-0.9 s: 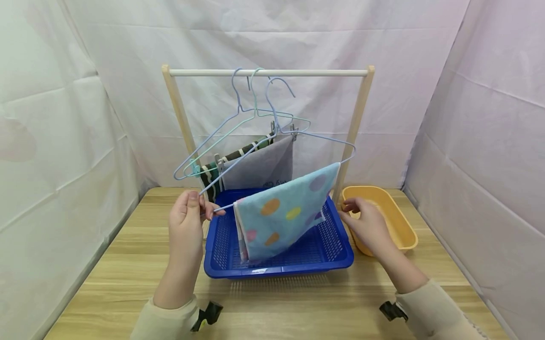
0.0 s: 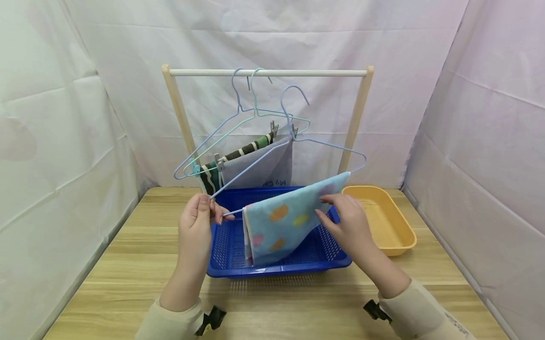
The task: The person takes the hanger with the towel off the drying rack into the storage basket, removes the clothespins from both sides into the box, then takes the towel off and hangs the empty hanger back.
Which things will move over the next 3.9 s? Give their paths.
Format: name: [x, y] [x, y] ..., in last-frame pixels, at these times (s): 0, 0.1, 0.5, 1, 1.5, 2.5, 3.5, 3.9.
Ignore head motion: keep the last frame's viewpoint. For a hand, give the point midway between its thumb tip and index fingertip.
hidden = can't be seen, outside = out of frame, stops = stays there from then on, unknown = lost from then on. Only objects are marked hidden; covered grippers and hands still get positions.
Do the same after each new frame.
blue wire hanger: [291, 157] [293, 159] [300, 164] [305, 168] [311, 167] [303, 164] [302, 162] [294, 155]
light blue polka-dot towel: [291, 219] [292, 220] [296, 224] [298, 225] [303, 223] [297, 225] [297, 223] [294, 219]
left hand: [208, 203] [210, 204] [216, 206] [222, 211] [224, 212] [215, 208] [208, 211] [199, 208]

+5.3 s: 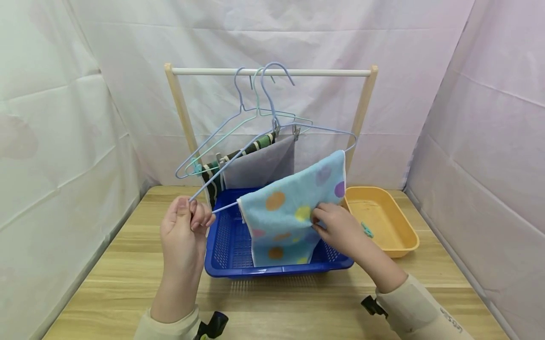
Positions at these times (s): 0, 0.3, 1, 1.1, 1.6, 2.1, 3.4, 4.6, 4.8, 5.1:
blue wire hanger: [279, 146] [279, 147] [272, 148] [264, 139] [261, 134] [262, 132] [285, 126] [295, 132] stops
light blue polka-dot towel: [292, 211] [292, 211] [289, 209] [285, 205] [279, 242] [282, 241] stops
left hand: [185, 204] [184, 205] [179, 205] [175, 205] [170, 204] [178, 202] [239, 173] [255, 178] [251, 179] [240, 179]
right hand: [314, 226] [314, 231] [314, 238] [315, 240] [314, 238] [312, 232] [312, 231] [316, 226] stops

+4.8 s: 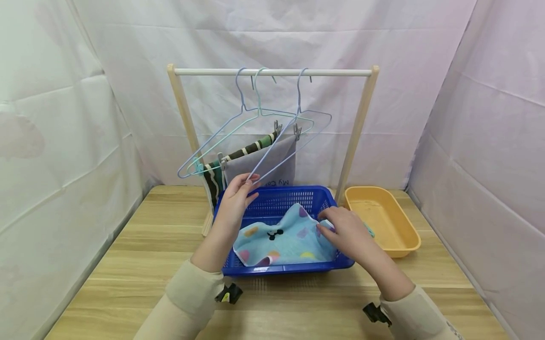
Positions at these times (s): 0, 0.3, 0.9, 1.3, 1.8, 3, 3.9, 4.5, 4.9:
green and brown striped towel: [238, 154] [238, 154] [238, 154] [238, 154] [238, 154] [238, 155] [238, 157] [229, 158] [226, 160]
gray clothespin: [278, 128] [278, 128] [278, 128] [278, 128] [278, 128] [277, 127] [275, 128] [267, 123] [266, 122]
teal clothespin: [199, 167] [199, 167] [199, 167] [199, 167] [199, 167] [201, 169] [200, 169] [193, 163] [187, 163]
left hand: [252, 178] [241, 179] [220, 181] [195, 177] [176, 167] [191, 166] [190, 169] [181, 162] [174, 158]
right hand: [318, 224] [320, 223] [326, 219] [330, 218] [334, 220] [334, 225] [328, 223] [324, 220] [320, 217]

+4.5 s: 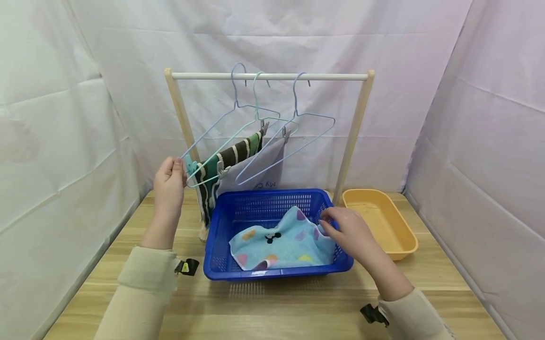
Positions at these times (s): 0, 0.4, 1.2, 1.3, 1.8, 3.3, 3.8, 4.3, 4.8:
blue wire hanger: [233, 121] [228, 119] [209, 121] [206, 122] [200, 119] [159, 115] [147, 114] [159, 112] [182, 113]
green and brown striped towel: [227, 161] [223, 163] [211, 173] [209, 174] [206, 175] [192, 180] [187, 183] [196, 187] [205, 191]
gray clothespin: [264, 127] [263, 125] [249, 124] [247, 125] [245, 120] [236, 112] [232, 109] [253, 110] [275, 121]
teal clothespin: [190, 166] [184, 166] [168, 174] [166, 176] [161, 174] [113, 196] [101, 203] [106, 205] [119, 206]
left hand: [178, 165] [171, 161] [148, 171] [146, 173] [136, 172] [73, 200] [57, 207] [60, 210] [73, 208]

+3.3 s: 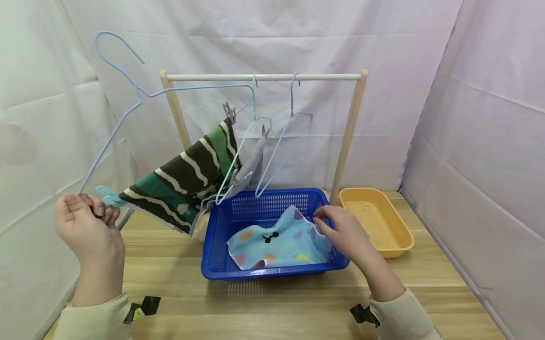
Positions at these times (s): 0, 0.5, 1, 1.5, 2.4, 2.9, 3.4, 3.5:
blue wire hanger: [154, 116] [143, 115] [154, 113] [176, 113] [201, 131] [220, 146] [236, 160] hidden
green and brown striped towel: [188, 179] [183, 183] [192, 186] [200, 189] [215, 201] [231, 211] [248, 219] hidden
gray clothespin: [230, 112] [226, 110] [246, 110] [267, 120] [294, 144] [311, 165] [324, 183] hidden
teal clothespin: [110, 196] [98, 204] [103, 205] [116, 205] [127, 226] [137, 241] [149, 250] hidden
left hand: [71, 201] [55, 209] [57, 211] [70, 209] [78, 231] [92, 244] [109, 250] unknown
right hand: [315, 220] [315, 215] [315, 213] [317, 211] [323, 210] [330, 209] [344, 200] unknown

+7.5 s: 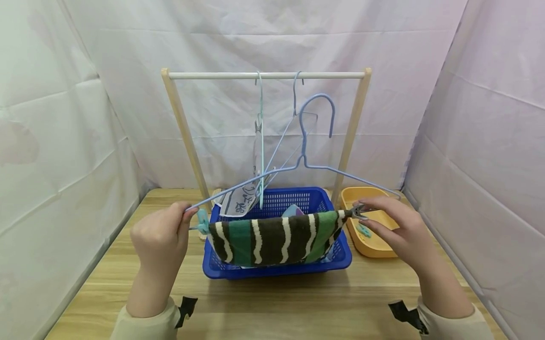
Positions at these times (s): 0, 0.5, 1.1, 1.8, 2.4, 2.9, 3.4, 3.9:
blue wire hanger: [300, 183] [299, 184] [297, 181] [286, 175] [281, 170] stops
gray clothespin: [357, 212] [358, 213] [363, 213] [372, 211] [374, 213] [376, 220] [377, 228] [377, 231]
teal clothespin: [203, 222] [202, 221] [202, 223] [201, 228] [205, 229] [207, 230] stops
left hand: [189, 209] [184, 215] [185, 216] [187, 221] [190, 220] [195, 217] stops
right hand: [364, 216] [370, 217] [378, 216] [387, 215] [382, 216] [380, 220] [379, 225] [377, 226]

